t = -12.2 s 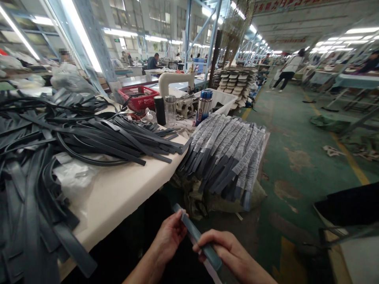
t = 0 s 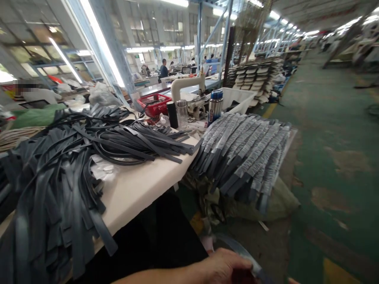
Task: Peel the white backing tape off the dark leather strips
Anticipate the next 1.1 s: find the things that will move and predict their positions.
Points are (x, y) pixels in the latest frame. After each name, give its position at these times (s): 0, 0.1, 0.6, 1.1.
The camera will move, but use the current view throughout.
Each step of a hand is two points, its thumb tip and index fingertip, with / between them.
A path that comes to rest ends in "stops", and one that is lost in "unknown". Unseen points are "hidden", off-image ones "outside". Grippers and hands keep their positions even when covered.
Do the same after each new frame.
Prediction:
dark leather strip: (248, 257) (247, 260) (230, 237) (224, 229)
translucent white tape strip: (228, 244) (225, 237) (229, 279) (225, 274)
left hand: (257, 271)/(257, 274) (256, 271)/(256, 273) (233, 239)/(232, 242) (225, 230)/(225, 232)

